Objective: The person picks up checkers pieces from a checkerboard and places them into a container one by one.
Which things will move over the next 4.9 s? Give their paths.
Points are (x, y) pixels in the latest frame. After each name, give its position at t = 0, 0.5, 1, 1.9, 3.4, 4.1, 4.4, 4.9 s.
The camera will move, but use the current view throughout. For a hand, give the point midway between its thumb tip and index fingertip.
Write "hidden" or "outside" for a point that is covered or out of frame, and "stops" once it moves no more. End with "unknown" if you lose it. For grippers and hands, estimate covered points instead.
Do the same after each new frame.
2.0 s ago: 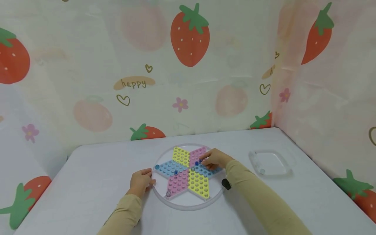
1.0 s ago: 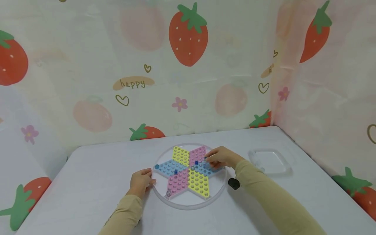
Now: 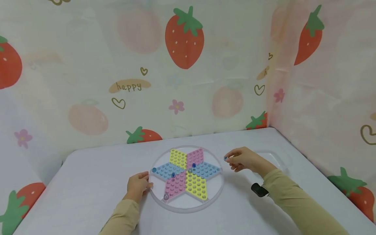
clear marble with blue swirl: (226, 158) (239, 155) (252, 149) (258, 152) (252, 161) stops
right hand: (220, 156) (232, 153) (244, 148) (251, 150) (247, 146) (240, 136) (233, 136) (223, 136)

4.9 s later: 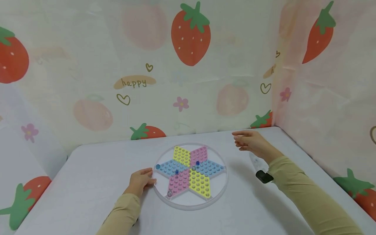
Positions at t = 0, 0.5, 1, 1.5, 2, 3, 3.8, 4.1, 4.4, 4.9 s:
right hand: (228, 135) (215, 139) (207, 143) (201, 148) (196, 151) (195, 159) (195, 161) (195, 161) (195, 160) (199, 156)

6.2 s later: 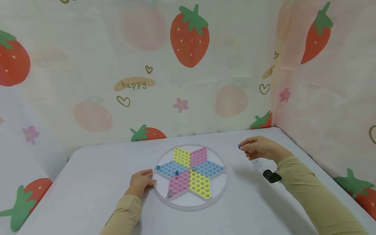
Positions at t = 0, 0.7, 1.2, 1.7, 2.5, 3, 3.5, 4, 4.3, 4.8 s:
dark blue marble: (240, 147) (259, 146) (261, 150) (259, 155) hidden hidden hidden hidden hidden hidden
right hand: (233, 146) (250, 146) (251, 150) (250, 154) (251, 149) (249, 140) (241, 138) (231, 140) (224, 142) (214, 147)

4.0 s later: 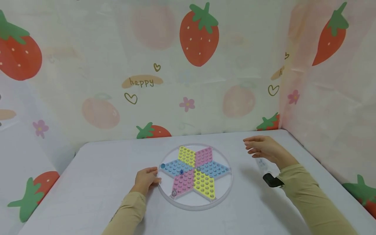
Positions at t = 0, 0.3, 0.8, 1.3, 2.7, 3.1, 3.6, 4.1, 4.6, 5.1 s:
clear glass marble: (199, 168) (199, 168) (199, 168) (199, 168) (198, 168) (198, 168) (199, 167) (205, 162) (215, 158) (225, 156)
right hand: (237, 141) (230, 143) (220, 148) (209, 153) (195, 164) (195, 166) (196, 164) (202, 159) (212, 155) (220, 154)

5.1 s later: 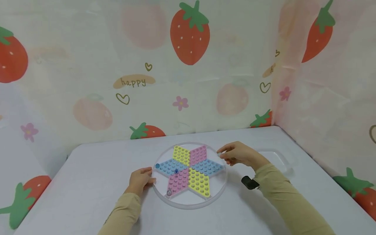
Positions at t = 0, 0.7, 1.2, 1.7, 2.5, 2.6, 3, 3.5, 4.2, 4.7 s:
clear glass marble: (219, 154) (236, 151) (247, 151) (255, 151) (263, 152) (263, 153) (263, 158) (263, 162) hidden hidden
right hand: (214, 152) (229, 149) (240, 149) (247, 149) (254, 150) (254, 150) (255, 157) (257, 160) (251, 148) (236, 143)

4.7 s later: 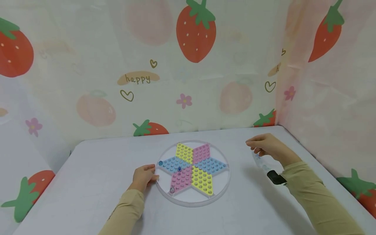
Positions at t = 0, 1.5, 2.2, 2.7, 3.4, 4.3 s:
right hand: (240, 142) (211, 145) (195, 150) (185, 157) (178, 165) (178, 166)

